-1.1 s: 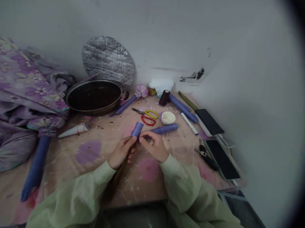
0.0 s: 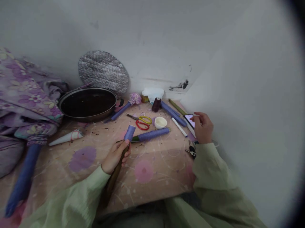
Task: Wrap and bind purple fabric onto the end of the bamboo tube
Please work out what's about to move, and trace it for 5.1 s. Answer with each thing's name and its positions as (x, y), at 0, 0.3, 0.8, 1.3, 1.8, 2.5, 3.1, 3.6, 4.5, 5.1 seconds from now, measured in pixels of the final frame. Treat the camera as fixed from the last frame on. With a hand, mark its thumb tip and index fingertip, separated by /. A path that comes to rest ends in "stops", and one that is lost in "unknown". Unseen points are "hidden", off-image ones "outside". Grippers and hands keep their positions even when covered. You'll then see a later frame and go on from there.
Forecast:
bamboo tube with purple-wrapped tip: (118, 165) (117, 165) (118, 162) (121, 161) (122, 160) (123, 161) (123, 164) stops
left hand: (131, 140)/(130, 149) (129, 140)/(129, 148) (135, 149)/(130, 147) (136, 147)/(129, 145) (135, 147)/(128, 141) (134, 146)/(127, 140) (134, 146)/(128, 141) (132, 144)/(129, 141) (132, 144)/(130, 146) (131, 144)/(131, 148)
right hand: (194, 118)/(192, 114) (134, 143)/(132, 136) (131, 142)/(133, 145) (136, 141)/(136, 143) (136, 142)/(136, 144) (136, 142)/(136, 144) (137, 142)/(137, 144) (135, 142)/(137, 145) (134, 145)/(137, 148) (135, 147)/(137, 149)

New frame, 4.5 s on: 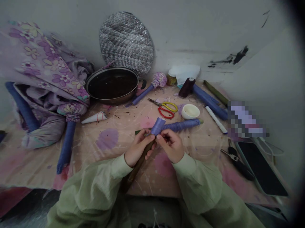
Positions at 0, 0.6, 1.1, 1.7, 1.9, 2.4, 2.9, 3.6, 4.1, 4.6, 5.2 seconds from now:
bamboo tube with purple-wrapped tip: (143, 156) (144, 155) (144, 155) (145, 155) (145, 154) (149, 154) (145, 155) stops
left hand: (155, 134)/(152, 136) (154, 135)/(153, 138) (157, 142)/(152, 138) (156, 140)/(155, 138) (157, 141)/(154, 140) (159, 141)/(156, 141) (157, 136)/(156, 143) (157, 136)/(155, 146) (158, 137)/(156, 147) (158, 138)/(156, 146) (157, 141)/(157, 144)

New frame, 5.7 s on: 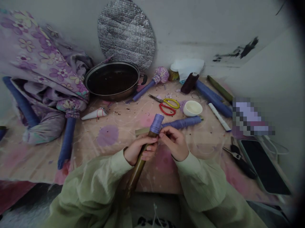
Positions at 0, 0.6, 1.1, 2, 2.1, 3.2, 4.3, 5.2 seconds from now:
bamboo tube with purple-wrapped tip: (142, 157) (143, 157) (143, 153) (143, 156) (143, 155) (148, 142) (147, 145) (145, 147)
left hand: (157, 141)/(156, 141) (157, 136)/(157, 138) (153, 129)/(160, 134) (150, 130)/(159, 142) (151, 131)/(159, 144) (159, 136)/(156, 131) (153, 139)/(152, 135) (153, 133)/(154, 138)
right hand: (160, 134)/(160, 137) (160, 133)/(161, 135) (162, 131)/(162, 134) (159, 133)/(161, 136) (159, 134)/(161, 136) (166, 127)/(166, 129) (161, 132)/(163, 135) (158, 137)/(160, 141)

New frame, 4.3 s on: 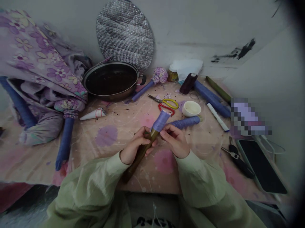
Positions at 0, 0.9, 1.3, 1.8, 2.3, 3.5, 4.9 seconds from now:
bamboo tube with purple-wrapped tip: (146, 146) (144, 148) (144, 148) (142, 152) (144, 153) (142, 159) (138, 164)
left hand: (152, 140)/(151, 136) (152, 134)/(153, 138) (152, 132)/(154, 139) (156, 135)/(154, 141) (154, 134)/(156, 144) (154, 152)/(147, 151) (144, 148)/(139, 154)
right hand: (160, 132)/(162, 135) (157, 138)/(159, 141) (157, 139)/(159, 142) (157, 139)/(157, 141) (158, 137)/(158, 141) (157, 139)/(158, 141) (155, 141)/(157, 143)

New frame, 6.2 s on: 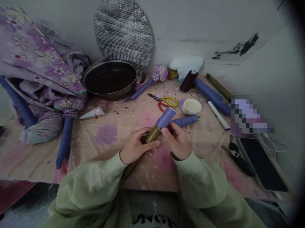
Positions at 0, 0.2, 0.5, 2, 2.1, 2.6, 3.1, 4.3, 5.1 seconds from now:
bamboo tube with purple-wrapped tip: (148, 142) (145, 145) (143, 147) (145, 147) (145, 147) (149, 146) (144, 147) (145, 149) (149, 147)
left hand: (162, 144)/(159, 134) (159, 139)/(159, 132) (157, 136)/(155, 127) (154, 134)/(156, 132) (154, 134)/(157, 133) (154, 133)/(161, 135) (156, 137)/(156, 133) (154, 134)/(160, 134) (155, 132)/(161, 131)

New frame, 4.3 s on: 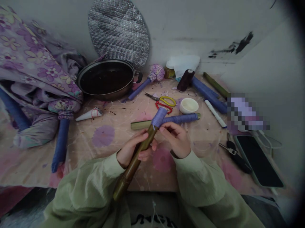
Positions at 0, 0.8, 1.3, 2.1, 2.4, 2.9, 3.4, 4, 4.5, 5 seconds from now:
bamboo tube with purple-wrapped tip: (142, 151) (146, 148) (142, 150) (149, 144) (146, 148) stops
left hand: (150, 135)/(157, 135) (151, 133)/(158, 132) (152, 140)/(156, 133) (152, 135)/(158, 133) (150, 132)/(157, 133) (153, 136)/(157, 133) (152, 133)/(157, 134) (151, 133)/(154, 126) (155, 138)/(153, 125) (154, 139)/(150, 128)

